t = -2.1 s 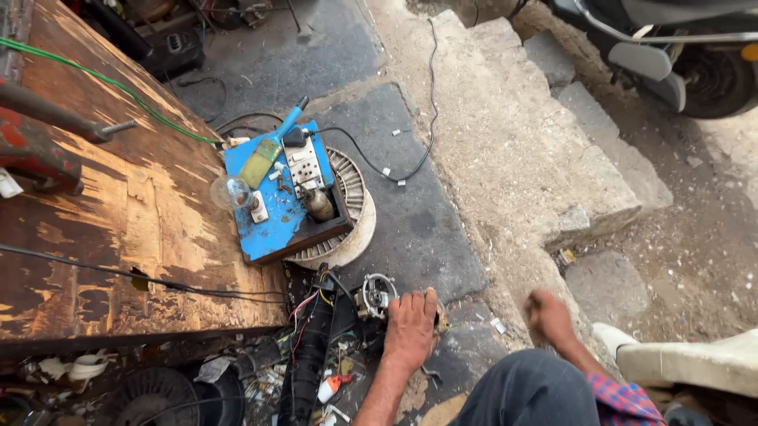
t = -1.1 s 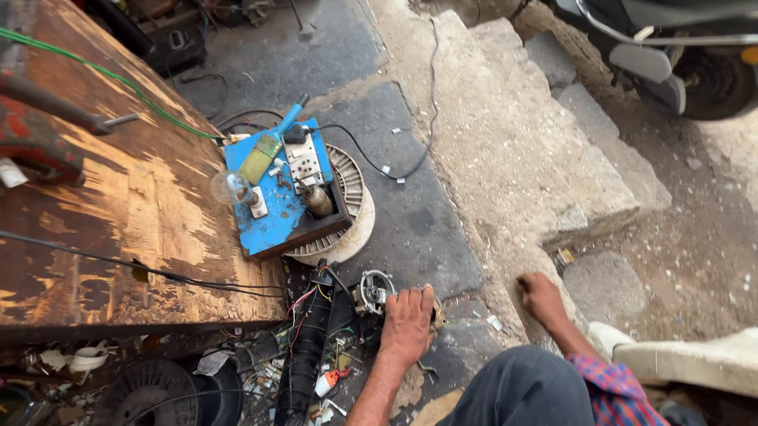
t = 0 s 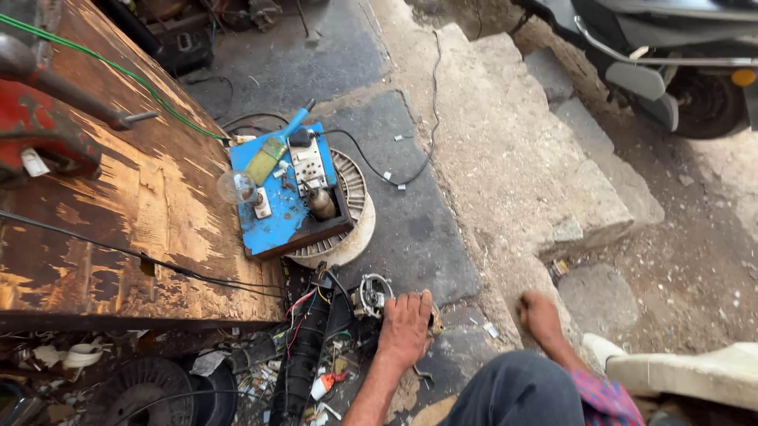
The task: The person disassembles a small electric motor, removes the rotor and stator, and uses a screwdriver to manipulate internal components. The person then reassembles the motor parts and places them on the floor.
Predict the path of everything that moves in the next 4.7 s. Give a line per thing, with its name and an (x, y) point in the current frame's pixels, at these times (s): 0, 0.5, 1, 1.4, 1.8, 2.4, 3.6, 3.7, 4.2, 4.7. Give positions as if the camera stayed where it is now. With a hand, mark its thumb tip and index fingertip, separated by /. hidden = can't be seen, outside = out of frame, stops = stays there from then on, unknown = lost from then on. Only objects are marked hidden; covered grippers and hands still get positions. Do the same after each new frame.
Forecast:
small metal bushing: hidden hidden hidden hidden hidden hidden (468, 408) (462, 407) (460, 421) outside
left hand: (432, 341)/(424, 291) (431, 336)/(423, 287) (434, 335)/(402, 287) outside outside outside outside outside outside outside
right hand: (518, 301)/(520, 300) (518, 314)/(522, 315) (479, 265)/(472, 266) (407, 379)/(399, 386) (458, 310)/(450, 323) unknown

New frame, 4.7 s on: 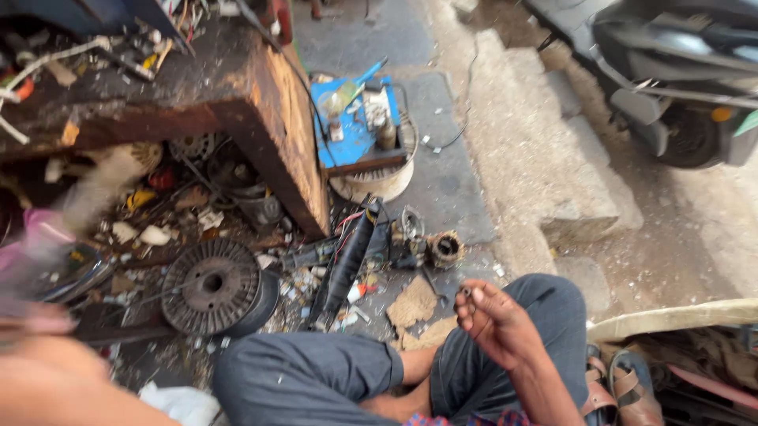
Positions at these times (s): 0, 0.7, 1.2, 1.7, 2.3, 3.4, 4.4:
grey-handled scissors: (65, 225) (392, 352) (400, 351) (406, 359) (411, 370) (404, 368) (418, 364)
small metal bushing: (467, 291) (442, 310) (439, 311) (436, 318) (435, 322) (445, 316) hidden
left hand: (60, 180)/(50, 172) (385, 369)/(369, 350) (391, 369)/(384, 356) (397, 381)/(389, 364) (395, 390)/(394, 375) (397, 390)/(388, 375) (400, 384)/(401, 374)
right hand: (476, 286)/(464, 280) (450, 305)/(437, 303) (446, 309)/(434, 315) (438, 318)/(429, 324) (436, 325)/(426, 327) (454, 310)/(438, 319) (498, 279)/(492, 288)

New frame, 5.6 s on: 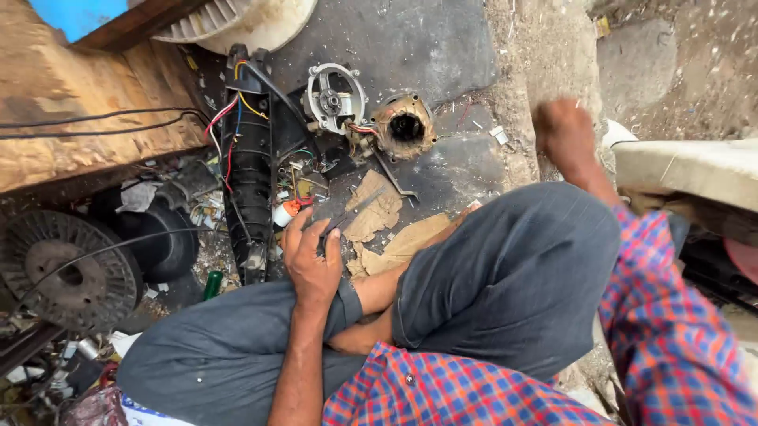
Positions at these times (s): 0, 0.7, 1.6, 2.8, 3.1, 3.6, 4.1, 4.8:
grey-handled scissors: (343, 217) (338, 227) (342, 230) (336, 237) (339, 234) (330, 244) (319, 256) (319, 256)
left hand: (332, 237)/(324, 224) (330, 237)/(321, 226) (334, 244)/(325, 232) (333, 245)/(322, 233) (334, 245)/(323, 235) (355, 255)/(328, 228) (292, 193)/(272, 169) outside
right hand: (538, 116)/(541, 117) (530, 109)/(531, 113) (530, 149)/(526, 147) (536, 109)/(537, 105) (543, 119)/(542, 118) (441, 177)/(432, 168) (370, 131)/(372, 120) (383, 140)/(385, 127)

